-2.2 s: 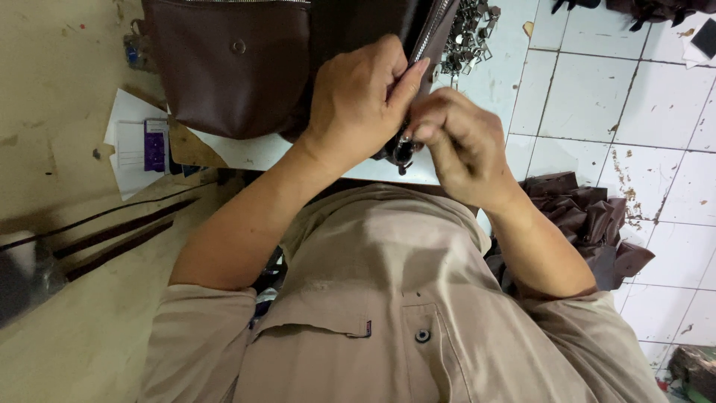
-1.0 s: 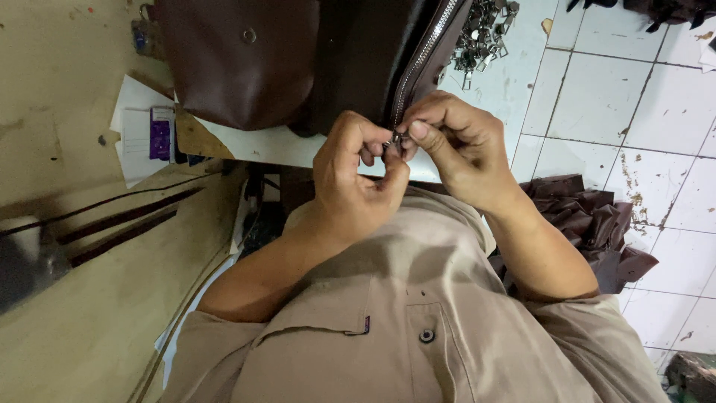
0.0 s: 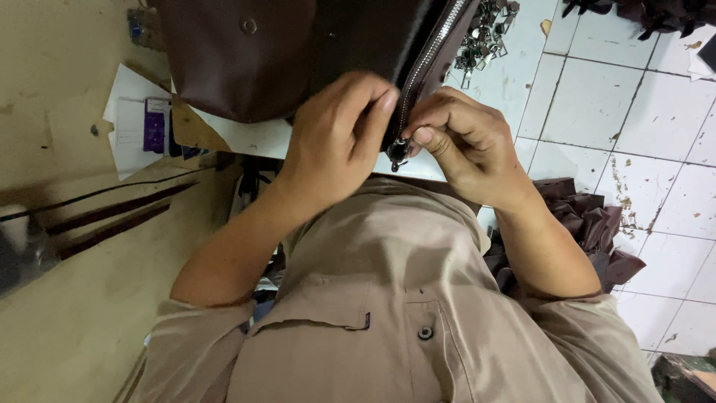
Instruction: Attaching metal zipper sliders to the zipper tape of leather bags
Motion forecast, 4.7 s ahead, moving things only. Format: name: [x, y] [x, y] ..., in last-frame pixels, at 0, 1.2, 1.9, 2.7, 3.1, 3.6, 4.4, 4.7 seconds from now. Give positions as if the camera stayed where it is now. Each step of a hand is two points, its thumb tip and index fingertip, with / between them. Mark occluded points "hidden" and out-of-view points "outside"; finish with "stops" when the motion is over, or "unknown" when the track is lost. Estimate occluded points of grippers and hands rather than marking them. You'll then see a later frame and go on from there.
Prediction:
brown leather bag panel with zipper: [380, 39] [390, 101] [399, 188] [410, 219] [411, 210] [419, 218] [429, 209] [434, 209]
metal zipper slider: [402, 142] [478, 48] [435, 155] [482, 101] [511, 99] stops
left hand: [389, 99]/[387, 106] [410, 206]/[400, 210] [448, 95]/[442, 54] [462, 180]/[432, 144] [473, 119]/[482, 96] [497, 129]/[499, 107] [493, 116]/[505, 83] [493, 111]/[505, 94]
right hand: [418, 132]/[413, 141] [491, 32]/[495, 37] [466, 164]/[452, 151] [539, 94]/[507, 100] [534, 101]/[534, 84] [540, 84]/[520, 84] [588, 105]/[520, 96] [559, 80]/[519, 50]

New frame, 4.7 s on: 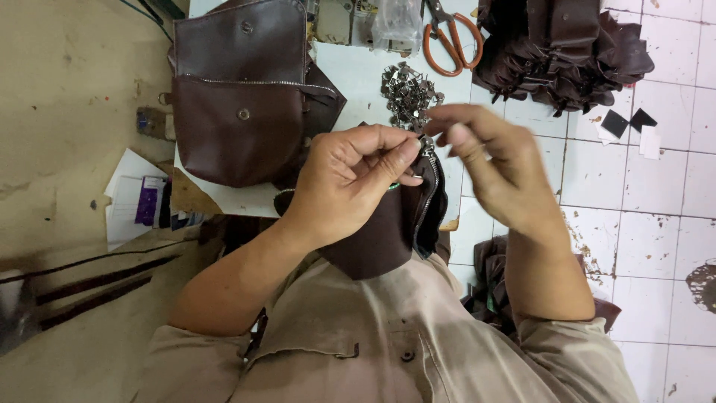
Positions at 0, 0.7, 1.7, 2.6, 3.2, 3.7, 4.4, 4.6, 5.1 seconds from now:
brown leather bag panel with zipper: [387, 226] [389, 228] [395, 236] [397, 236] [400, 235] [401, 235] [389, 231] [379, 233] [379, 243]
metal zipper slider: [426, 147] [427, 166] [438, 186] [442, 184] [438, 189] [440, 179] [431, 183] stops
left hand: [414, 152]/[424, 144] [416, 162]/[426, 156] [433, 179]/[434, 183] [435, 182]/[435, 190] [437, 182]/[435, 188] [432, 182]/[437, 185] [447, 158]/[424, 183] [443, 150]/[408, 174] [443, 154]/[416, 170]
right hand: [452, 131]/[429, 117] [448, 171]/[456, 164] [453, 184]/[456, 186] [447, 197]/[455, 179] [441, 192]/[443, 181] [444, 191]/[445, 188] [455, 199]/[439, 187] [451, 196]/[435, 185] [458, 213]/[439, 194]

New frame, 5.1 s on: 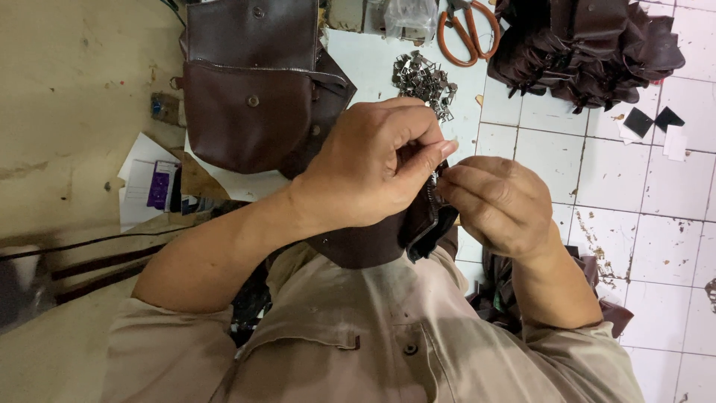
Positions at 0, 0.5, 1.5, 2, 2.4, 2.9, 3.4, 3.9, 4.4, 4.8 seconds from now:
brown leather bag panel with zipper: [380, 233] [389, 223] [395, 226] [402, 225] [408, 223] [403, 223] [394, 225] [388, 230] [383, 227] [328, 129]
metal zipper slider: [436, 177] [442, 160] [456, 167] [453, 180] [459, 185] [453, 169] [444, 179] [446, 181] [436, 171] [375, 198]
left hand: [449, 144]/[420, 159] [438, 180]/[441, 152] [449, 184]/[459, 164] [444, 177]/[449, 168] [459, 175]/[455, 181] [446, 178]/[447, 177] [455, 159]/[434, 182] [466, 143]/[425, 155] [448, 146]/[420, 163] [264, 44]/[269, 53]
right hand: [462, 205]/[444, 186] [455, 174]/[463, 169] [465, 186]/[469, 190] [446, 197]/[468, 192] [464, 200]/[471, 197] [457, 185]/[465, 181] [473, 198]/[453, 187] [474, 200]/[451, 191] [462, 187]/[442, 181] [392, 218]/[386, 213]

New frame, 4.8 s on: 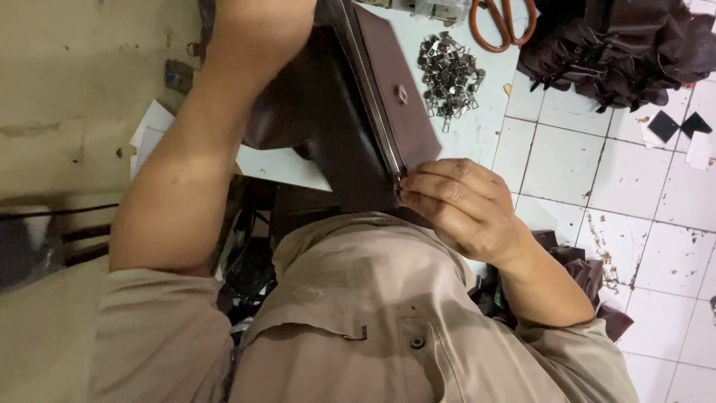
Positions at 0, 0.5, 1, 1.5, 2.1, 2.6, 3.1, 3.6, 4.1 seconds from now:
brown leather bag panel with zipper: [352, 106] [360, 165] [343, 118] [342, 126] [342, 105] [342, 101] [326, 110] [330, 116] [337, 110]
metal zipper slider: [399, 182] [396, 172] [390, 180] [389, 187] [392, 195] [387, 199] [361, 174] [362, 175] [366, 177]
right hand: [417, 204]/[409, 199] [415, 167]/[409, 167] [411, 182]/[400, 182] [406, 186]/[397, 185] [410, 188]/[400, 189] [410, 198]/[399, 200] [378, 167]/[376, 172] [377, 171]/[375, 175] [381, 174]/[379, 177]

